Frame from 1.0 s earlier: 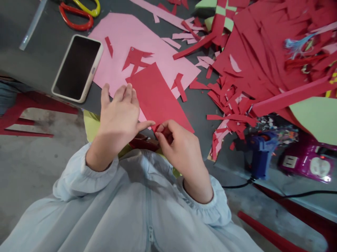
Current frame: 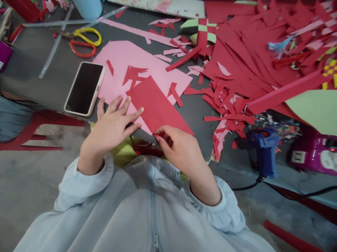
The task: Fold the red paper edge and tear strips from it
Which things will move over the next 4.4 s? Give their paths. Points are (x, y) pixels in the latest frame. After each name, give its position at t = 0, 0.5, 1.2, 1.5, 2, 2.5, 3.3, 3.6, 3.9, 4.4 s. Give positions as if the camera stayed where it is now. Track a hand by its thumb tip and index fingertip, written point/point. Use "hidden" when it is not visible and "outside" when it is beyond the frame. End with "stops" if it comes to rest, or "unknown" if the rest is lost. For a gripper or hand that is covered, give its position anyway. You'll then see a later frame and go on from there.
red rectangular paper: (158, 111) (158, 109) (158, 109) (158, 109) (158, 109) (158, 110) (157, 108) (159, 106) (163, 104) (154, 110)
left hand: (139, 122)/(141, 112) (146, 136)/(151, 122) (155, 147)/(154, 128) (155, 147)/(154, 126) (151, 141)/(151, 118) (141, 128)/(144, 113) (145, 125)/(142, 107) (155, 124)/(144, 102) (152, 125)/(153, 103) (148, 155)/(159, 139)
right hand: (159, 137)/(155, 137) (160, 137)/(156, 137) (164, 143)/(163, 141) (165, 142)/(162, 140) (166, 142)/(155, 133) (157, 137)/(155, 126) (159, 134)/(156, 127) (168, 139)/(166, 128) (195, 143)/(173, 130) (180, 150)/(159, 140)

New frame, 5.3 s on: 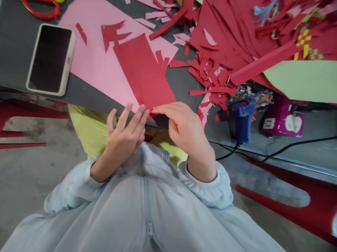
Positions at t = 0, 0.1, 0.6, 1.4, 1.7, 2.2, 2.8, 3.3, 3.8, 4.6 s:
red rectangular paper: (144, 76) (145, 75) (145, 74) (145, 73) (145, 73) (146, 73) (147, 80) (164, 82) (138, 101) (140, 97)
left hand: (142, 130)/(152, 110) (141, 130)/(152, 110) (139, 130)/(152, 114) (137, 129)/(149, 115) (137, 129)/(150, 115) (137, 129)/(151, 115) (147, 132)/(161, 119) (127, 124)/(139, 108) (151, 129)/(160, 113) (155, 127)/(166, 116)
right hand: (172, 119)/(150, 115) (172, 119)/(150, 116) (171, 118)/(149, 118) (170, 117)/(150, 117) (171, 118)/(150, 115) (169, 115)/(150, 117) (172, 119)/(159, 116) (181, 117)/(181, 119) (174, 118)/(173, 120) (175, 111)/(175, 115)

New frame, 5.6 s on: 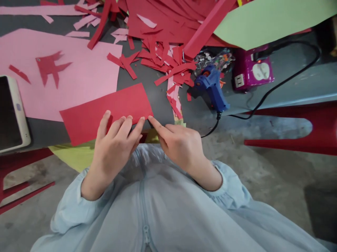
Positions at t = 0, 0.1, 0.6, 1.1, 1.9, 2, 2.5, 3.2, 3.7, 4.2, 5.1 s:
left hand: (137, 134)/(142, 120) (137, 135)/(143, 120) (137, 135)/(147, 120) (140, 135)/(145, 120) (143, 142)/(148, 122) (142, 143)/(148, 122) (143, 139)/(146, 121) (137, 138)/(142, 120) stops
right hand: (163, 130)/(150, 118) (163, 131)/(150, 118) (161, 134)/(151, 117) (162, 135)/(152, 118) (156, 140)/(150, 122) (156, 140)/(150, 122) (158, 127)/(155, 115) (149, 120)/(153, 119) (149, 117)/(148, 116) (150, 116)/(150, 117) (163, 127)/(153, 120)

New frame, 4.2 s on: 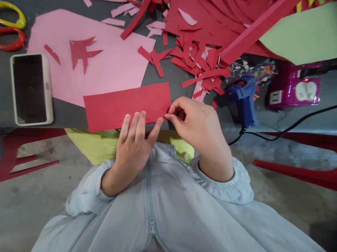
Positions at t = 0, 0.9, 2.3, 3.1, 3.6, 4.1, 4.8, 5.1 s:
left hand: (152, 134)/(162, 119) (151, 134)/(161, 119) (154, 136)/(167, 121) (156, 133)/(166, 120) (148, 136)/(161, 122) (136, 141)/(144, 127) (116, 145)/(123, 131) (109, 147)/(112, 131)
right hand: (169, 115)/(170, 116) (182, 129)/(172, 120) (177, 143)/(173, 119) (174, 143)/(169, 118) (175, 144)/(169, 117) stops

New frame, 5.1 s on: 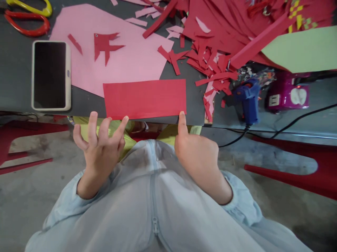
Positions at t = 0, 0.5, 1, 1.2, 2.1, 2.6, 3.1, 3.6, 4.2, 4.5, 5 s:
red rectangular paper: (145, 99) (147, 99) (156, 89) (156, 89) (156, 89) (157, 87) (156, 86) (155, 85) (154, 86) (154, 86) (157, 89)
left hand: (121, 137)/(129, 120) (116, 134)/(118, 116) (129, 129)/(128, 107) (130, 132)/(135, 114) (129, 126)/(131, 105) (129, 126)/(130, 104) (129, 126)/(130, 102) (128, 127)/(131, 102) (128, 126)/(132, 100) (128, 127)/(131, 101) (128, 132)/(127, 107)
right hand: (186, 139)/(183, 113) (185, 138)/(186, 113) (159, 131)/(148, 107) (148, 128)/(136, 107) (163, 125)/(152, 106) (180, 123)/(167, 104) (186, 123)/(172, 103) (196, 122)/(186, 101) (205, 117)/(200, 98) (210, 107)/(201, 94) (174, 103)/(173, 103)

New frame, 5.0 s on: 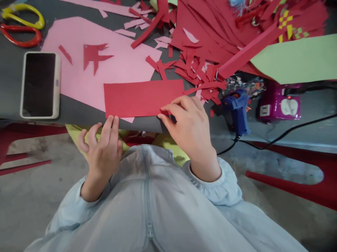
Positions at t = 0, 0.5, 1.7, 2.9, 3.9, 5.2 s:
left hand: (118, 140)/(115, 116) (116, 140)/(119, 118) (141, 140)/(146, 120) (151, 136)/(163, 121) (149, 137)/(151, 119) (148, 137)/(152, 120)
right hand: (161, 114)/(161, 112) (156, 119)/(163, 123) (155, 118)/(162, 121) (192, 148)/(182, 123) (180, 124)/(181, 124) (175, 133)/(164, 120)

